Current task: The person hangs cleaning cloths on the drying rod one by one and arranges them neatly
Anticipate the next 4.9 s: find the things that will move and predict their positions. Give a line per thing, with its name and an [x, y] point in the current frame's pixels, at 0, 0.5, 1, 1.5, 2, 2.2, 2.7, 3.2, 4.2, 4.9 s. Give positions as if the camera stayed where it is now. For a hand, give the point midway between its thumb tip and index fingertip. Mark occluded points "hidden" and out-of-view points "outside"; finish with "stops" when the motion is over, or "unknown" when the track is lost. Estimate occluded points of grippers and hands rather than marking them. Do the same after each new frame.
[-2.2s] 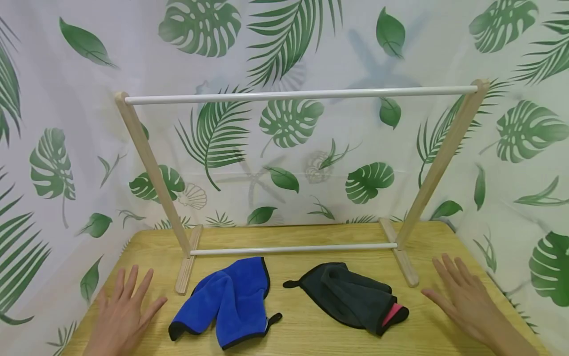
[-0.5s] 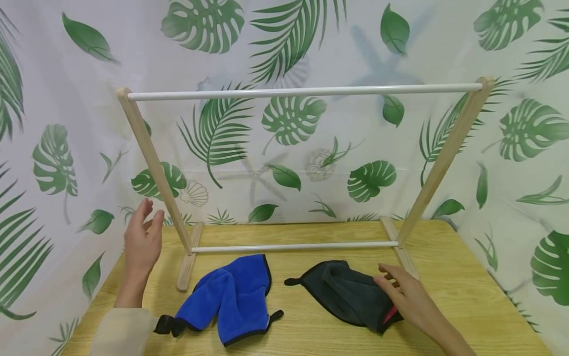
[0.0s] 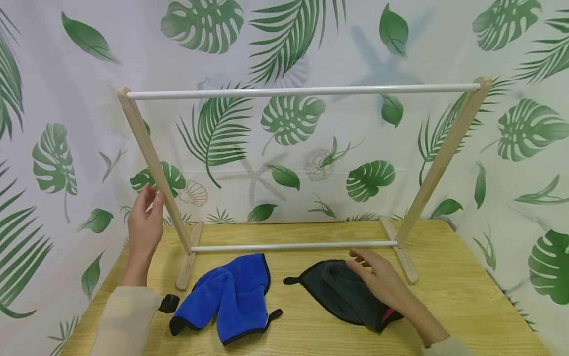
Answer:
dark gray cleaning cloth: [349, 295] [349, 295] [349, 295] [345, 299] [346, 302] [347, 304] [365, 305] [373, 291] [357, 233] [369, 166]
left hand: [176, 187] [179, 179] [186, 181] stops
right hand: [351, 248] [333, 246] [318, 253] [318, 262] [317, 269] [319, 271] [332, 262] [348, 240] [374, 165] [387, 89]

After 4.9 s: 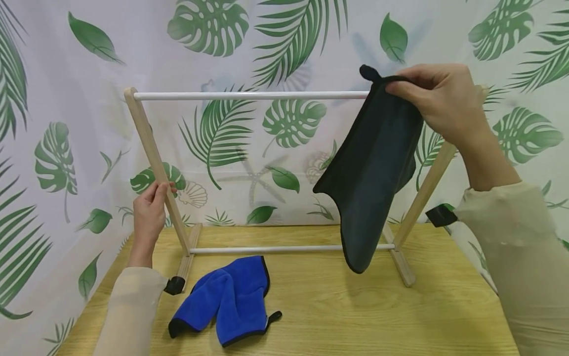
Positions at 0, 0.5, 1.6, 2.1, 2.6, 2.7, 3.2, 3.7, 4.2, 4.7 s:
dark gray cleaning cloth: [372, 168] [382, 138] [374, 146] stops
left hand: [188, 181] [187, 181] [188, 181] [182, 179] [222, 176] [234, 176] [282, 175] [310, 176] [323, 173] [322, 173]
right hand: [388, 95] [383, 66] [392, 89] stops

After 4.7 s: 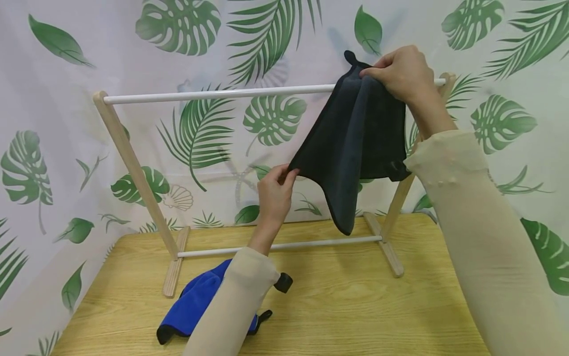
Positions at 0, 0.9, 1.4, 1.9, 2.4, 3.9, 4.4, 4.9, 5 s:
dark gray cleaning cloth: [350, 140] [327, 140] [307, 130] [301, 119] [302, 120] [306, 117] [312, 111] [306, 111] [305, 109]
left hand: [305, 169] [258, 139] [239, 88] [238, 64] [242, 83] [252, 96] [254, 98] [250, 95] [249, 94]
right hand: [370, 82] [369, 82] [369, 82] [370, 82] [370, 81] [375, 93] stops

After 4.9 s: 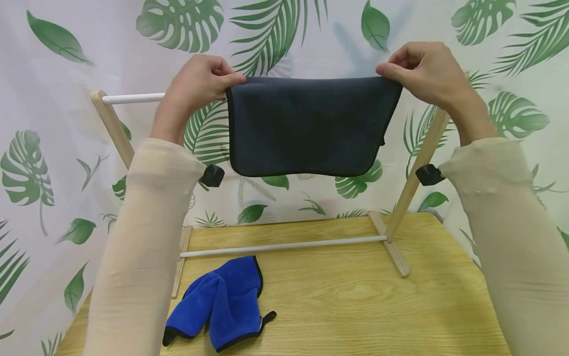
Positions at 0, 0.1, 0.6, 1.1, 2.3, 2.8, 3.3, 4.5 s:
left hand: [254, 93] [252, 92] [253, 90] [254, 99] [253, 100] [253, 101] [253, 103] [237, 111]
right hand: [384, 82] [384, 87] [384, 85] [383, 79] [382, 86] [384, 91] stops

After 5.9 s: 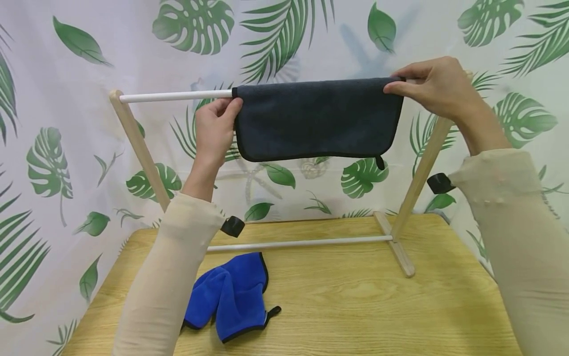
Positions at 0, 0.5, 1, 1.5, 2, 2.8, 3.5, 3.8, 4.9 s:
dark gray cleaning cloth: [317, 112] [301, 114] [278, 116] [254, 118] [237, 120] [215, 123] [205, 124] [206, 123] [212, 119]
left hand: [255, 106] [239, 108] [218, 110] [194, 110] [175, 111] [153, 112] [143, 115] [138, 112] [145, 97]

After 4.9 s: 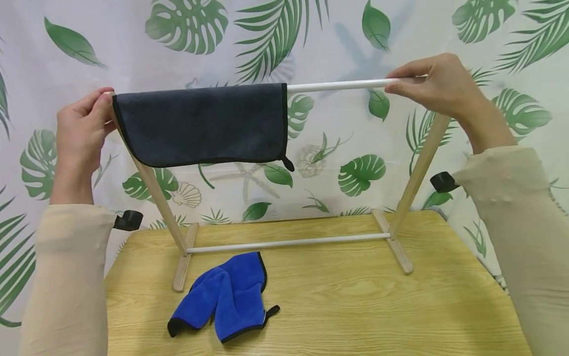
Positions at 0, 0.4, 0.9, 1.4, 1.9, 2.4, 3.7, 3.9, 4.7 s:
right hand: [388, 95] [395, 83] [383, 109] [338, 163] [313, 199] [299, 233] [281, 292] [280, 298] [276, 304]

